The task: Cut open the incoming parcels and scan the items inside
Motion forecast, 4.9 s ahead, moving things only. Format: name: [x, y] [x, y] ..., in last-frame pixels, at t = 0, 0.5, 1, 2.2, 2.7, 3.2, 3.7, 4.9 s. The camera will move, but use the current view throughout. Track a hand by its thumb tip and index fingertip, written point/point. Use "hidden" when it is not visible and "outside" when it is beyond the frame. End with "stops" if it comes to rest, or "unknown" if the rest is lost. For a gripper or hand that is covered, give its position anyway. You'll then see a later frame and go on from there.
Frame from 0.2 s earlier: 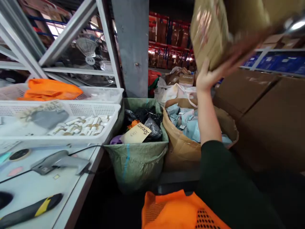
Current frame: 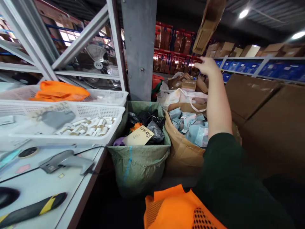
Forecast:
gray barcode scanner: [67, 162] [67, 162] [66, 168] [11, 210] stops
right hand: [200, 57]/[204, 64] [123, 157]/[121, 153] [68, 175]/[75, 166] outside outside outside outside outside

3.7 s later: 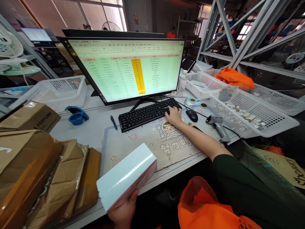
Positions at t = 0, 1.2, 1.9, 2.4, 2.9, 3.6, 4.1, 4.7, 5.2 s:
pink and pale blue product box: [127, 178] [129, 171] [130, 165] [148, 173] [134, 221] hidden hidden hidden hidden
brown cardboard parcel with shipping label: [24, 173] [24, 173] [24, 173] [24, 173] [24, 173] [24, 173] outside [134, 154] [133, 159]
gray barcode scanner: [218, 127] [218, 127] [218, 127] [218, 127] hidden hidden hidden [225, 133] [212, 142]
left hand: [134, 184]/[117, 177] [135, 183]/[114, 185] [139, 179]/[124, 177] unknown
right hand: [165, 112]/[167, 106] [164, 115]/[165, 111] [165, 115]/[166, 107] [181, 187]/[169, 146] [205, 181]/[189, 169] [173, 211]/[164, 209] unknown

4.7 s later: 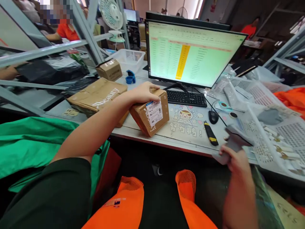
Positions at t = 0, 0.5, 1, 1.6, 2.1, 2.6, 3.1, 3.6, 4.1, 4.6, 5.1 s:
brown cardboard parcel with shipping label: [150, 112] [148, 112] [146, 113] [143, 125] [159, 117] [161, 117] [157, 118] [156, 114] [156, 113] [156, 112] [154, 116]
gray barcode scanner: [234, 143] [214, 142] [242, 136] [238, 143] stops
black and yellow utility knife: [211, 134] [211, 134] [211, 134] [210, 131] [210, 129] [179, 146] [215, 140] [200, 147] [181, 136] [179, 135] [203, 128]
left hand: [159, 99]/[159, 88] [155, 103]/[155, 89] [133, 115]/[133, 109] [129, 114]/[134, 111] [163, 136]/[157, 126] [166, 135]/[162, 125] [155, 134]/[152, 126] [139, 105]/[141, 106] [166, 128]/[161, 122] [162, 129]/[160, 123] [148, 119]/[149, 107]
right hand: [220, 147]/[224, 145] [205, 143]/[210, 140] [219, 124]/[221, 123] [189, 103]/[194, 101] [209, 136]/[213, 135] [180, 153]/[181, 143] [211, 145]/[214, 140] [198, 152]/[198, 144] [183, 141]/[183, 132] [181, 139]/[181, 130] [202, 132]/[202, 127]

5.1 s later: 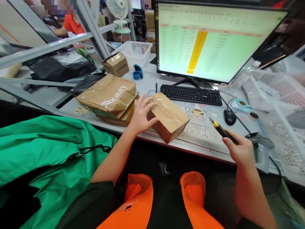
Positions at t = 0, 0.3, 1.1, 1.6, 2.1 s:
brown cardboard parcel with shipping label: [166, 116] [175, 121] [175, 122] [175, 124] [176, 128]
black and yellow utility knife: [223, 132] [192, 125] [244, 133] [220, 136] [220, 136]
left hand: [160, 120]/[160, 106] [167, 129]/[161, 121] [168, 124]/[164, 122] [181, 116]/[188, 112] [179, 96]/[180, 99]
right hand: [220, 136]/[219, 129] [197, 132]/[194, 122] [240, 132]/[244, 135] [197, 120]/[197, 111] [201, 142]/[195, 139]

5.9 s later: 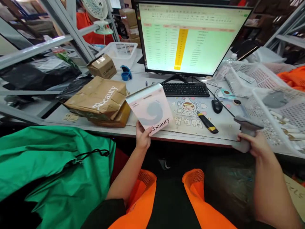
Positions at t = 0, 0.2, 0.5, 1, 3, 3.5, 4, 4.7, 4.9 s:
crumpled brown beauty-logo parcel: [98, 97] [98, 97] [98, 97] [98, 97] [104, 99] [150, 121] [152, 125] [143, 122] [138, 123]
pink and pale blue product box: [150, 109] [148, 108] [145, 108] [133, 128] hidden hidden hidden hidden hidden
gray barcode scanner: [246, 132] [220, 141] [209, 143] [238, 126] hidden hidden [215, 130] [239, 129] [241, 128]
left hand: [150, 125]/[144, 118] [154, 116]/[164, 117] [156, 113]/[166, 112] [120, 135]/[126, 129] [80, 103]/[80, 100] [136, 139]/[133, 133] [133, 145]/[139, 147] [125, 130]/[122, 128] [111, 126]/[122, 126]
right hand: [235, 132]/[243, 132] [211, 151]/[208, 144] [201, 158]/[197, 151] [237, 123]/[242, 125] unknown

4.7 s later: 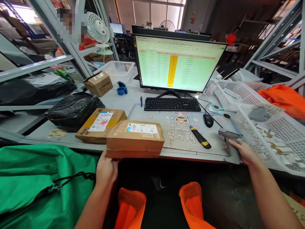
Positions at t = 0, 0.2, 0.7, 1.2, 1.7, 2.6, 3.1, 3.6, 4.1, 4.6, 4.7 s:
crumpled brown beauty-logo parcel: [135, 138] [130, 140] [135, 150] [156, 131] [153, 132] [152, 128] [145, 126] [135, 129] [134, 130] [135, 133] [135, 133]
black and yellow utility knife: [201, 137] [201, 137] [201, 137] [201, 137] [196, 136] [196, 132] [202, 143] [166, 146] [164, 144] [191, 128] [193, 132]
left hand: [116, 148]/[112, 145] [100, 144]/[113, 144] [112, 152]/[114, 143] [140, 135]/[136, 124] [172, 142]/[167, 127] [162, 146]/[160, 133] [136, 136]/[134, 122] [152, 145]/[144, 127] [150, 145]/[143, 131] [135, 142]/[127, 121] [132, 137]/[123, 120]
right hand: [225, 141]/[229, 142] [229, 138]/[233, 141] [184, 108]/[186, 106] [169, 140]/[177, 123] [197, 137]/[198, 134] [198, 136]/[195, 129] [201, 147]/[198, 138] [170, 151]/[164, 143] [165, 151]/[160, 143] [190, 129]/[188, 121] [191, 134]/[188, 126]

